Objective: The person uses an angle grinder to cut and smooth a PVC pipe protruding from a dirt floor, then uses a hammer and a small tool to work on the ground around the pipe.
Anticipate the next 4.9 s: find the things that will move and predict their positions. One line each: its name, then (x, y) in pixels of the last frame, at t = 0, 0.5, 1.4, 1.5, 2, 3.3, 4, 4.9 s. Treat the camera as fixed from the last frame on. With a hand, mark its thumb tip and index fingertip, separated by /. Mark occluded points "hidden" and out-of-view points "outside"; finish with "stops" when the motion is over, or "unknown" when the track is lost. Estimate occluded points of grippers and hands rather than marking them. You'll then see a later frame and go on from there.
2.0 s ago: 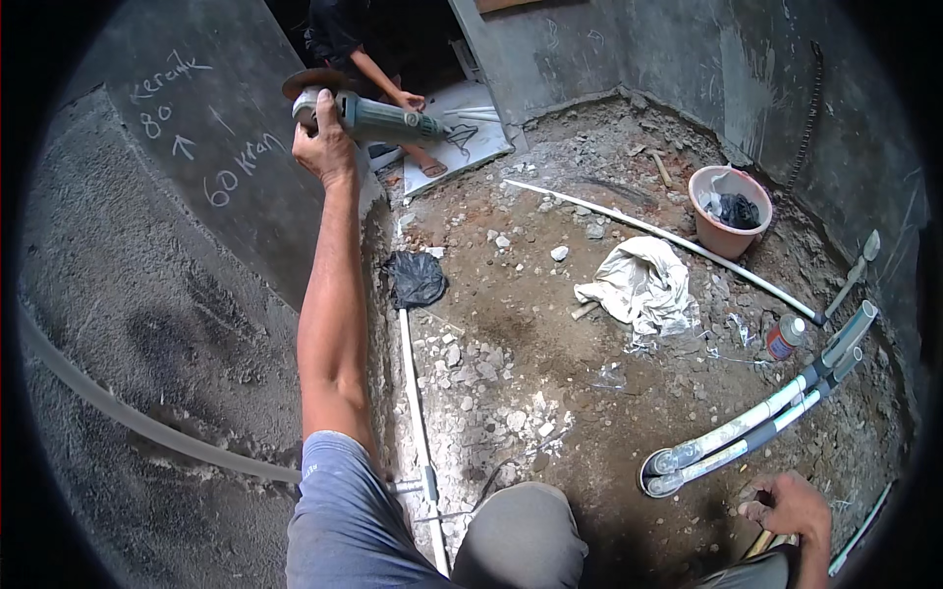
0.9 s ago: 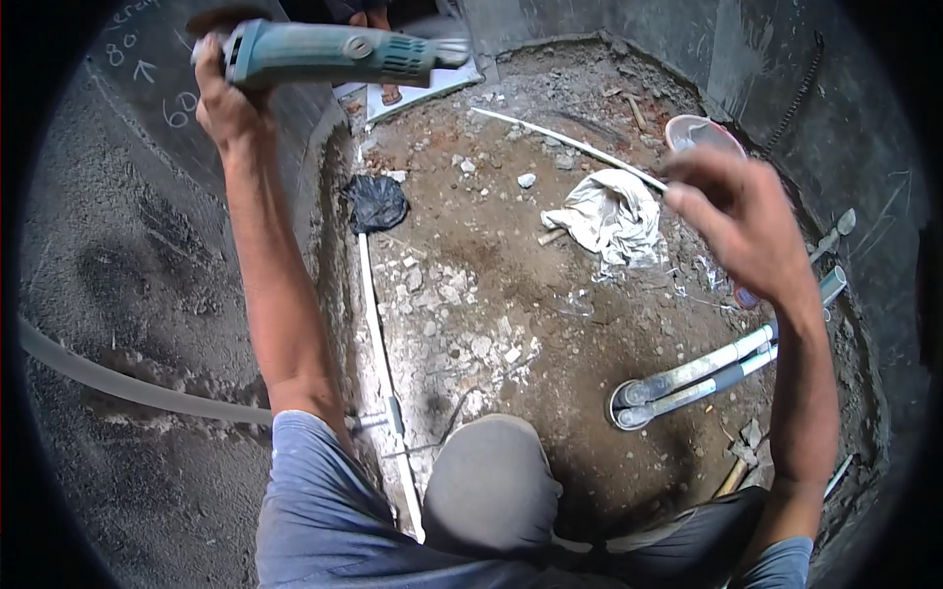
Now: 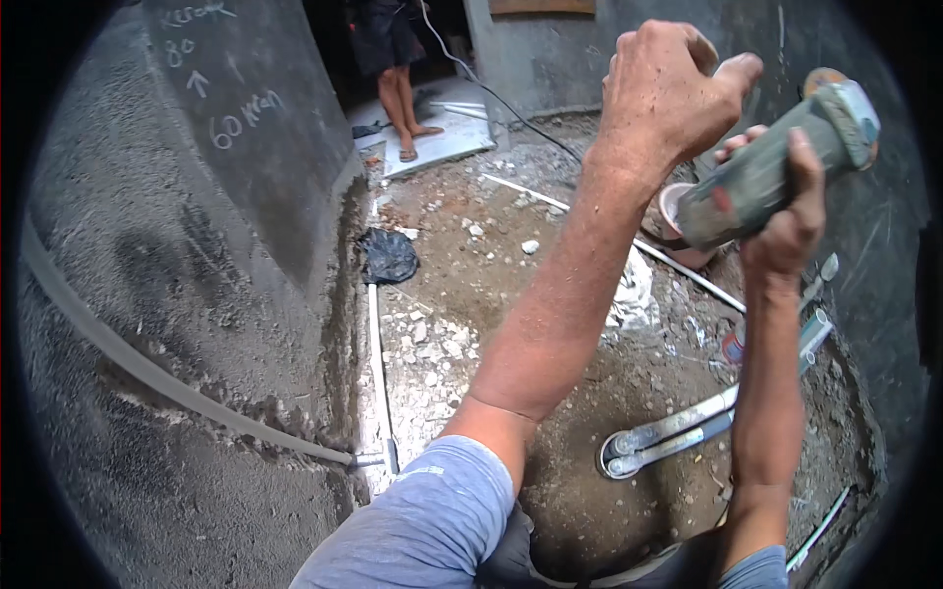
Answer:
green corded angle grinder: (774, 166) (838, 336) (793, 418) (782, 439) (725, 509) (695, 519) (704, 515) (699, 510)
left hand: (736, 66)/(709, 80) (787, 333)/(784, 333) (737, 480)/(752, 467) (722, 498)/(731, 479) (630, 536)/(634, 534) (641, 465)/(653, 442) (623, 511)/(638, 497) (640, 504)/(653, 484)
right hand: (797, 138)/(762, 126) (867, 309)/(843, 297) (811, 392)/(790, 398) (801, 411)/(778, 419) (740, 494)/(721, 497) (696, 507)/(688, 511) (709, 499)/(697, 501) (700, 497)/(689, 500)

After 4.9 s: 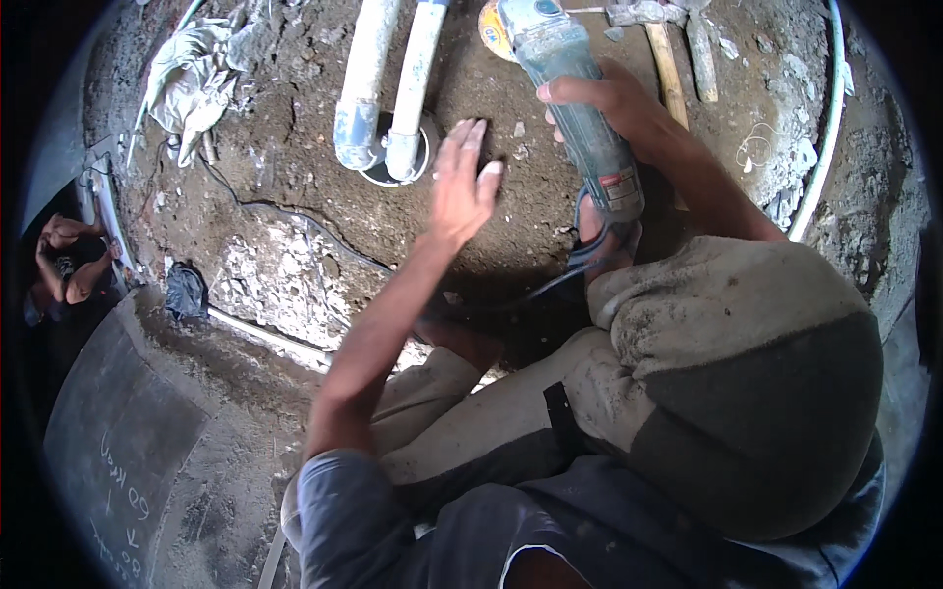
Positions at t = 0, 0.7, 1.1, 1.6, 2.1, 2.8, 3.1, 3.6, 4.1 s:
green corded angle grinder: (578, 106) (584, 63) (575, 71) (560, 107) (528, 118) (519, 116) stops
left hand: (496, 163)/(482, 122) (593, 184)/(563, 107) (592, 184)/(599, 125) (577, 190)/(565, 175) (589, 140)/(593, 156) (573, 131)/(572, 136) (568, 130)/(568, 136) (573, 131)/(575, 132) (587, 135)/(593, 142)
right hand: (546, 95)/(547, 100) (544, 30)/(557, 43) (545, 47)/(553, 58) (535, 106)/(538, 101) (501, 130)/(506, 120) (504, 138)/(486, 121) (485, 132)/(494, 118) (488, 136)/(495, 120) (503, 138)/(510, 127)

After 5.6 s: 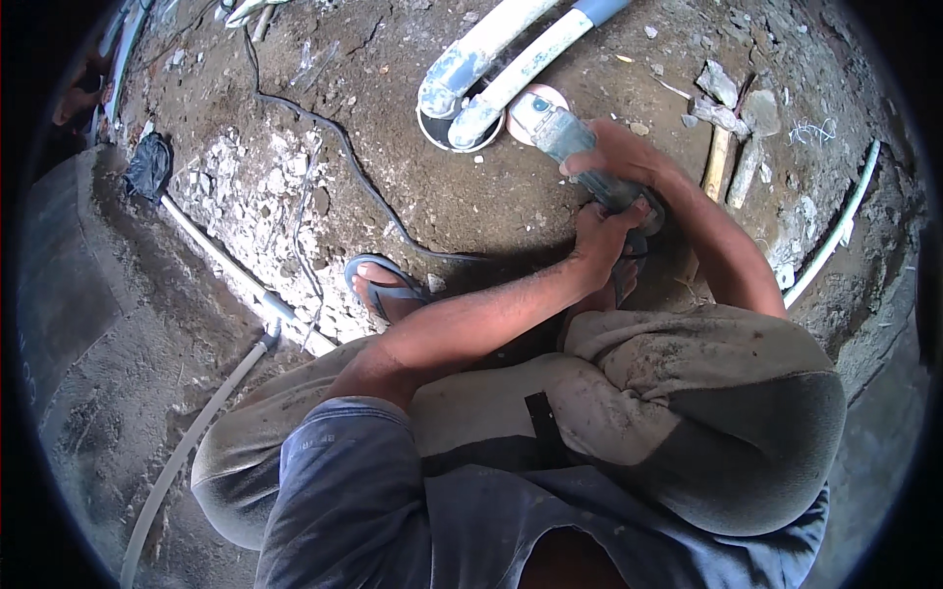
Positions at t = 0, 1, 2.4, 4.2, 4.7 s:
green corded angle grinder: (584, 156) (577, 150) (593, 128) (706, 153) hidden
left hand: (642, 202)/(640, 212) (638, 202)/(635, 211) (649, 176)/(647, 175) (587, 252)/(604, 203) (487, 242)/(537, 166)
right hand: (569, 171)/(569, 153) (569, 166)/(568, 148) (577, 142)/(576, 120) (699, 166)/(683, 133) unknown

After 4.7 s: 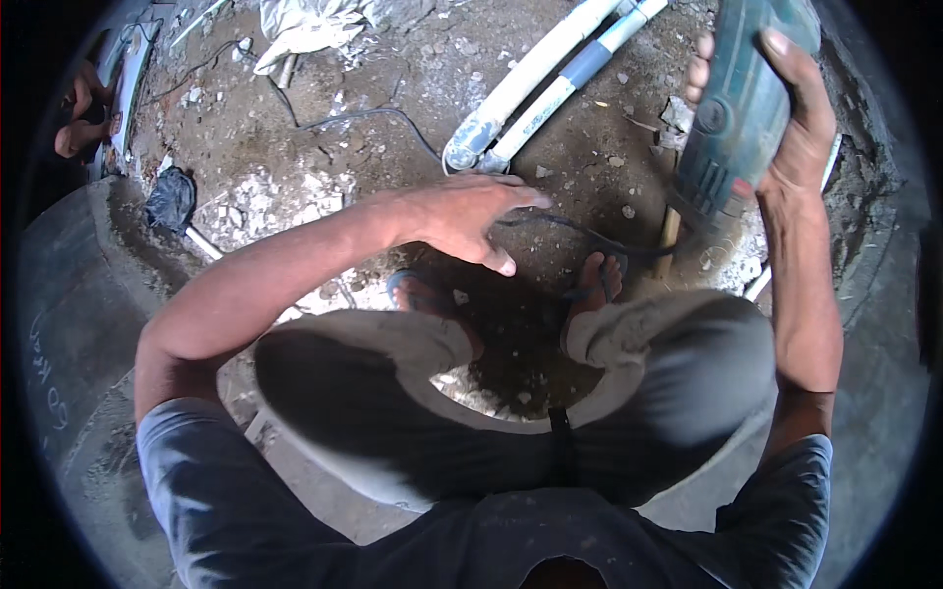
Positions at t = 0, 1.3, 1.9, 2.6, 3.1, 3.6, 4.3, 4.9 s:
green corded angle grinder: (744, 96) hidden (193, 7) (332, 112) (303, 199) (331, 154) (386, 93) (456, 100)

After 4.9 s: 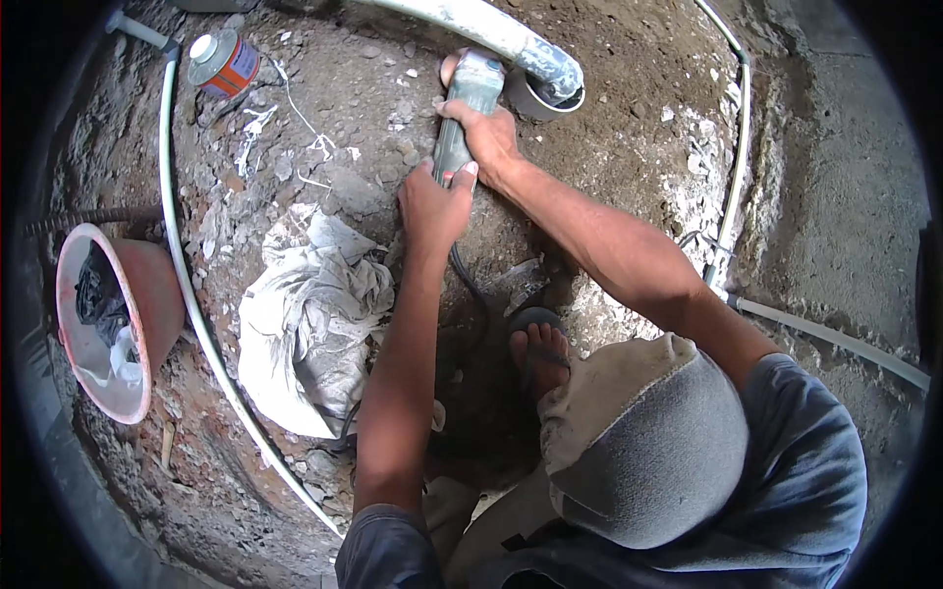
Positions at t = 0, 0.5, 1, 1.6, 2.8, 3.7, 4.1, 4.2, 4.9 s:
green corded angle grinder: (464, 118) (455, 120) (460, 121) (461, 122) (467, 139) (480, 146) (479, 152) (479, 153) (480, 165)
left hand: (463, 168)/(435, 168) (466, 163)/(427, 161) (465, 165)/(428, 163) (472, 167)/(428, 166) (481, 187)/(436, 186) (487, 200)/(447, 199) (490, 206)/(460, 213) (489, 208)/(463, 216) (499, 221)/(473, 236)
right hand: (441, 109)/(447, 110) (439, 106)/(448, 95) (442, 105)/(448, 110) (443, 109)/(452, 112) (450, 128)/(455, 134) (457, 140)/(462, 152) (463, 147)/(465, 152) (462, 150)/(464, 151) (470, 164)/(473, 175)

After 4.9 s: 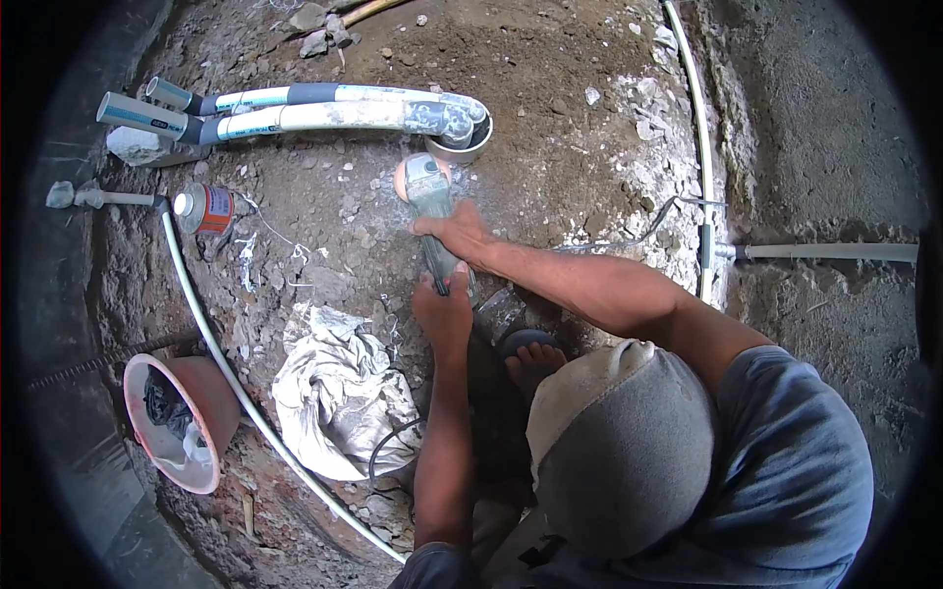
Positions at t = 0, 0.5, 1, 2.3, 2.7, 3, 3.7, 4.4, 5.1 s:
green corded angle grinder: (435, 221) (448, 222) (449, 224) (471, 229) (477, 228) (482, 226) (535, 199) (522, 180) (517, 192)
left hand: (465, 265)/(451, 283) (468, 271)/(460, 285) (473, 277)/(469, 289) (499, 280)/(477, 287) (504, 279)/(481, 286) (508, 280)/(487, 287) (549, 253)/(530, 261) (532, 218)/(516, 229) (525, 229)/(511, 242)
right hand: (422, 225)/(436, 231) (422, 233)/(439, 232) (428, 241)/(447, 231) (452, 241)/(463, 228) (460, 237)/(469, 229) (465, 237)/(476, 235) (519, 204)/(524, 211) (505, 173)/(513, 182) (499, 185)/(506, 191)

